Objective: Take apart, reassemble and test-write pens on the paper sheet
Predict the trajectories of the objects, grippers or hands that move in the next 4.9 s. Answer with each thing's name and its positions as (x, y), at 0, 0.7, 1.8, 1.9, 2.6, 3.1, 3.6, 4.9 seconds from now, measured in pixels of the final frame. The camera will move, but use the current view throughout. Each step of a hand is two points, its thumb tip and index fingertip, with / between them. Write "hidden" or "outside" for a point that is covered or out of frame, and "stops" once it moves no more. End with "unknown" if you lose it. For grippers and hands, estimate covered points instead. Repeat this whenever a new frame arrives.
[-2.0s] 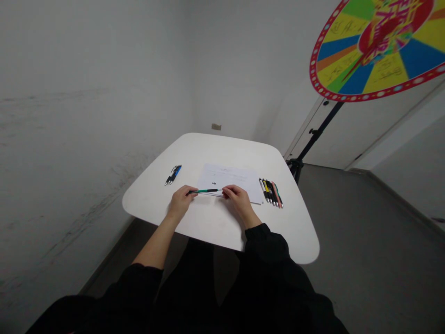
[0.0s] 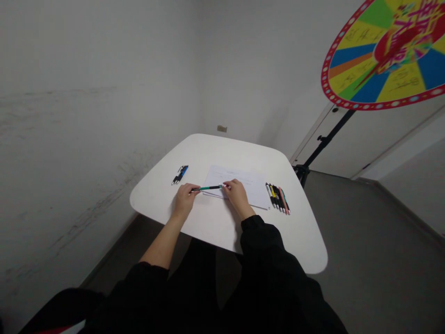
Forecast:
green pen with black grip: (207, 188) (207, 189) (210, 192) stops
small silver pen tip cone: (224, 185) (224, 187) (226, 192) stops
left hand: (197, 190)/(200, 190) (197, 191)/(200, 190) (200, 193)/(203, 193) stops
right hand: (223, 186)/(222, 185) (223, 187)/(221, 186) (226, 193)/(225, 192) (226, 193)/(225, 192) (227, 190)/(228, 204) (227, 193)/(226, 188) (227, 193)/(226, 201) (226, 194)/(224, 195)

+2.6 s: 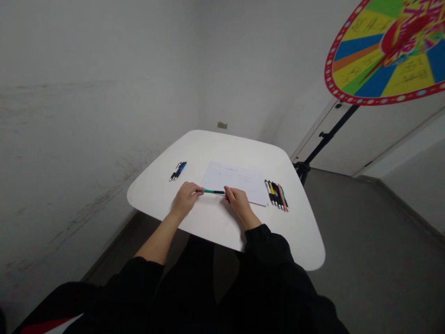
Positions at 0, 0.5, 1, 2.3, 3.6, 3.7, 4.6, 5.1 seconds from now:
green pen with black grip: (211, 191) (210, 189) (210, 190) (210, 191) (212, 192) (212, 193) (248, 184) (255, 183)
left hand: (202, 192)/(204, 192) (199, 191)/(202, 190) (199, 191)/(203, 190) (200, 191)/(202, 190) (203, 193)/(205, 192) (205, 194)/(207, 193) (203, 190)/(202, 181) (204, 191)/(202, 183)
right hand: (224, 187)/(226, 201) (224, 189)/(224, 185) (224, 190)/(224, 198) (224, 190)/(222, 191) (217, 196)/(216, 192) (215, 198)/(213, 194) (244, 184)/(262, 173) (251, 182)/(274, 175)

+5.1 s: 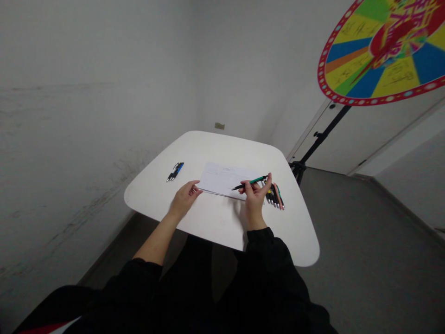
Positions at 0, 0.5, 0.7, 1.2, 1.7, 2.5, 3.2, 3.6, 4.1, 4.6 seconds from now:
left hand: (201, 191)/(200, 183) (201, 191)/(200, 184) (201, 191)/(201, 185) (200, 191)/(201, 186) (200, 191)/(201, 187) (215, 199)/(221, 199) (232, 202)/(237, 195) stops
right hand: (247, 182)/(269, 174) (248, 182)/(268, 174) (247, 182)/(266, 174) (248, 182)/(270, 174) (248, 182)/(266, 173) (248, 179)/(244, 181) (240, 181)/(241, 189) stops

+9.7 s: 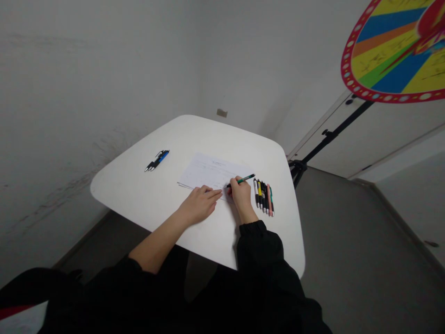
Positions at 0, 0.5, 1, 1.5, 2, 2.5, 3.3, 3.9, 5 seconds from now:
green pen with black grip: (241, 181) (239, 180) (242, 180) (242, 181) (241, 181) (241, 181) (247, 180) stops
right hand: (233, 180)/(232, 187) (232, 181)/(231, 188) (234, 180)/(232, 188) (234, 181)/(233, 188) (234, 181)/(233, 188) (234, 180)/(233, 188) (239, 174)/(241, 187) (244, 174)/(263, 165) (244, 175)/(263, 165)

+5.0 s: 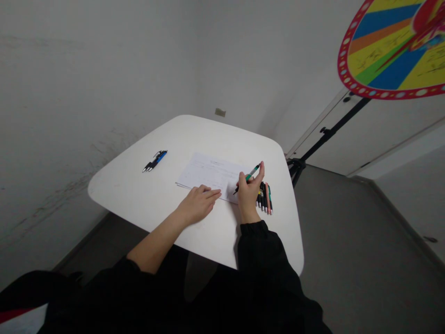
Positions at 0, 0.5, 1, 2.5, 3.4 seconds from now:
green pen with black grip: (248, 178) (248, 177) (247, 177) (278, 195) (275, 200)
right hand: (242, 174)/(261, 163) (243, 174)/(260, 163) (242, 174)/(257, 163) (273, 193)/(277, 188) (274, 192)/(273, 192)

